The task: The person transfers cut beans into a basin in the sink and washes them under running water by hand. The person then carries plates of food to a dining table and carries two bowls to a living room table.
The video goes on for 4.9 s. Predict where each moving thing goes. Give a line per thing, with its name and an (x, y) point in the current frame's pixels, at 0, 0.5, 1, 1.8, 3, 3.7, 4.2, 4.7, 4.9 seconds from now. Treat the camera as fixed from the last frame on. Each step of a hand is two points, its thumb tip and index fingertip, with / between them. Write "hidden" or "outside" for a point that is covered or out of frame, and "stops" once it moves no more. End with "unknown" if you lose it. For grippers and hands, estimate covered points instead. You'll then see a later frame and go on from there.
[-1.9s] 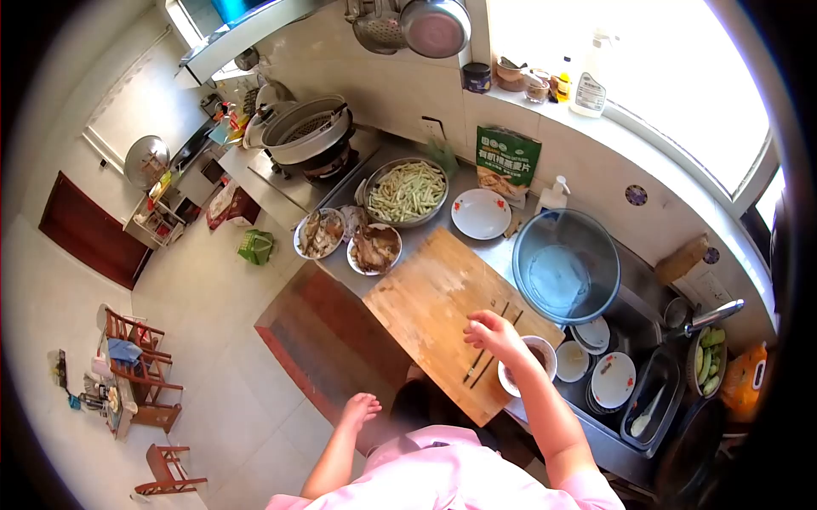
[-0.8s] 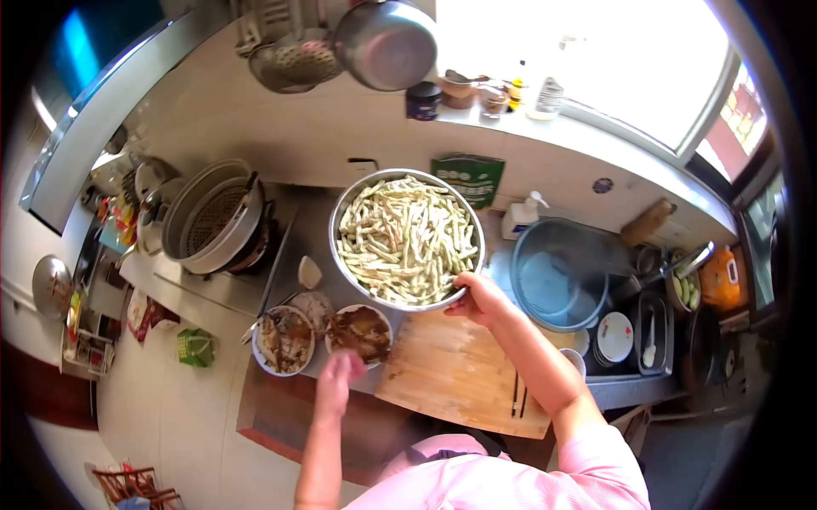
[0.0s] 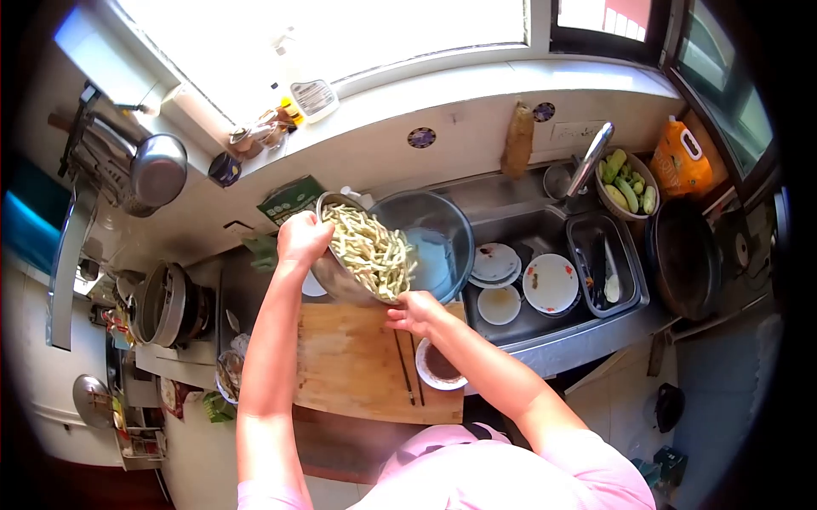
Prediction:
stainless steel bowl: (360, 252) (395, 245) (380, 220) (335, 266) (309, 333) (316, 329) (334, 322) stops
blue plastic basin: (424, 246) (424, 246) (424, 246) (424, 246) (407, 254) (491, 248) (516, 261) (505, 267) (505, 267)
pile of cut beans: (370, 250) (432, 249) (419, 251) (419, 251) (406, 258) (491, 253) (518, 262) (508, 267) (508, 267)
left hand: (328, 227)/(323, 233) (418, 203)/(403, 202) (410, 202)/(394, 209) (324, 250)/(309, 265) (287, 372)/(284, 384) (290, 374)/(303, 374) (479, 359)/(476, 356) (496, 316)/(488, 313) (492, 317)/(485, 315)
right hand: (399, 296)/(392, 295) (399, 301)/(395, 301) (394, 296)/(392, 299) (374, 321)/(370, 322) (450, 282)/(448, 286) (522, 292)/(516, 289) (537, 298)/(532, 297) (533, 298)/(526, 296) (541, 289)/(536, 292)

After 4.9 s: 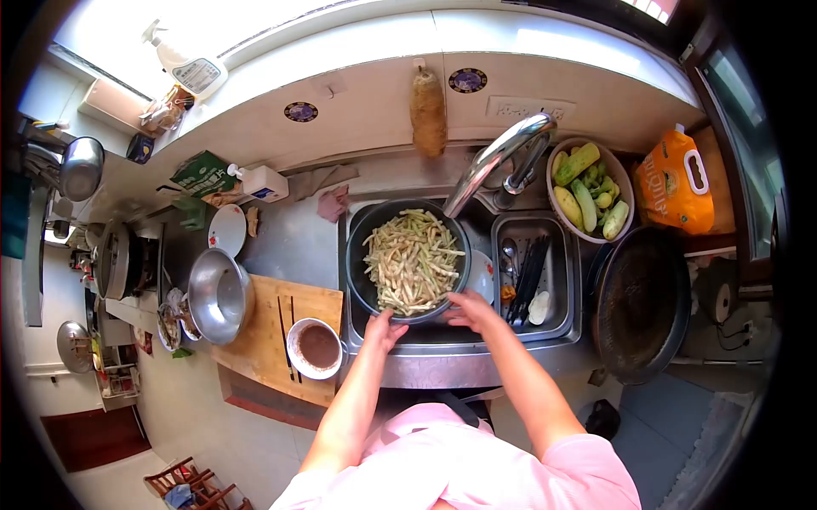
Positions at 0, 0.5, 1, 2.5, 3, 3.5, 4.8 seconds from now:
right hand: (448, 294)/(448, 294) (525, 154)/(529, 149) (550, 184)/(544, 189) (410, 281)/(407, 274) (412, 284)/(409, 276) (417, 287)/(419, 278) (396, 290)/(401, 262)

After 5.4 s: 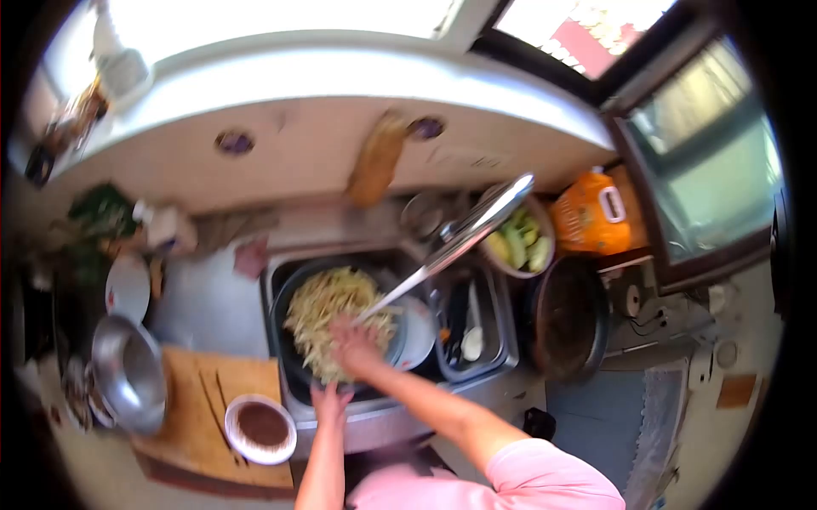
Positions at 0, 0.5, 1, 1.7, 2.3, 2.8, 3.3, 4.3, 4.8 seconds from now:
white bowl of brown liquid: (260, 428) (260, 428) (260, 428) (260, 428) (260, 428) (260, 428) (260, 427) (199, 455) (191, 449)
left hand: (337, 379)/(325, 369) (335, 378)/(323, 369) (332, 381)/(323, 374) (333, 379)/(325, 373) (333, 377)/(324, 371) (336, 405)/(332, 396) (258, 459)/(254, 446) (213, 477)/(201, 465) (205, 471)/(199, 460)
right hand: (337, 351)/(336, 323) (327, 365)/(322, 337) (324, 361)/(320, 336) (363, 371)/(363, 367) (377, 363)/(370, 361) stops

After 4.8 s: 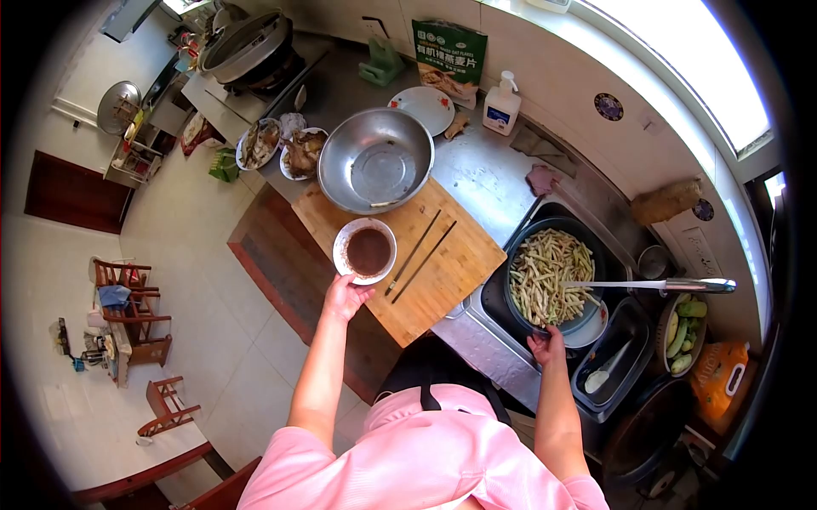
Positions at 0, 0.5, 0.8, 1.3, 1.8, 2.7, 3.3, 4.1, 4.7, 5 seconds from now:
pink rag: (543, 180) (543, 180) (543, 180) (543, 180) (543, 180) (543, 180) (543, 180) (458, 176) (546, 190) (589, 187)
left hand: (353, 274)/(354, 263) (377, 304)/(389, 305) (428, 310)/(434, 311) unknown

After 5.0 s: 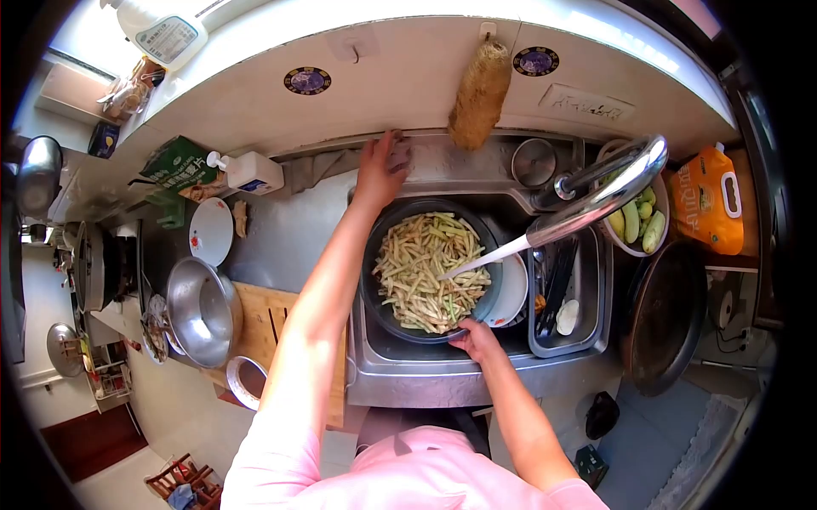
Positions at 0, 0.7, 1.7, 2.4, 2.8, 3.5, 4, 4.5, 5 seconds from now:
left hand: (396, 162)/(392, 144) (444, 287)/(433, 258) (495, 318)/(494, 316) (505, 304)/(508, 294) (436, 274)/(431, 262) (465, 347)/(461, 345) (489, 298)/(497, 277) (438, 294)/(432, 271) (459, 263)/(452, 235)
right hand: (460, 323)/(457, 315) (459, 320)/(454, 315) (478, 311)/(468, 310) (473, 306)/(468, 304) (466, 318)/(461, 313) stops

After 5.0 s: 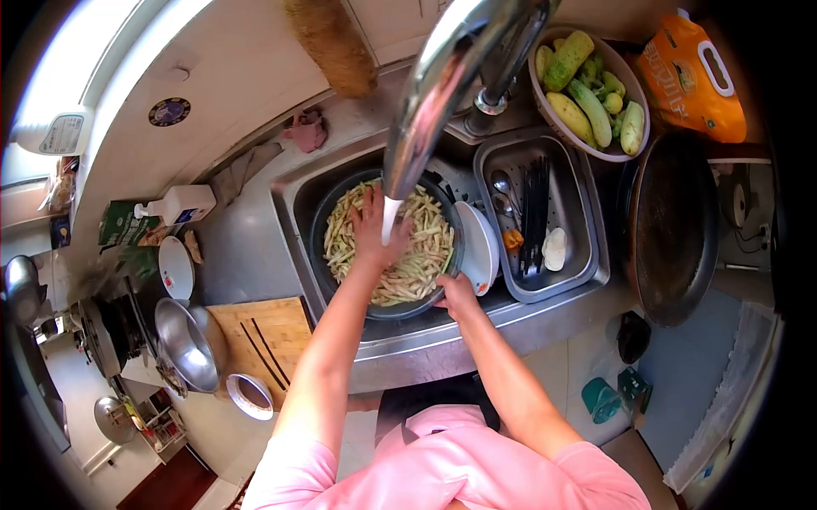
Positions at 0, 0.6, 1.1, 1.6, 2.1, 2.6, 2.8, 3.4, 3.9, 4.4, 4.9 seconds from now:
blue plastic basin: (387, 244) (390, 244) (373, 247) (307, 246) (245, 233) stops
pile of cut beans: (388, 242) (390, 241) (372, 246) (306, 247) (245, 233) stops
left hand: (406, 219)/(388, 190) (327, 209)/(315, 206) (292, 217)/(284, 214) (233, 232)/(232, 228) (188, 226)/(185, 220) (261, 223)/(236, 203) (255, 231)/(237, 212) (273, 227)/(249, 208) (221, 253)/(190, 238) (234, 238)/(205, 217) (230, 261)/(213, 234)
right hand: (437, 279)/(435, 268) (438, 280)/(437, 268) (442, 297)/(433, 283) (368, 282)/(365, 274) (281, 260)/(291, 257) (514, 39)/(505, 37) (493, 31)/(487, 31) (526, 201)/(511, 192) (227, 287)/(210, 258) (237, 220)/(221, 195) (234, 234)/(223, 215)

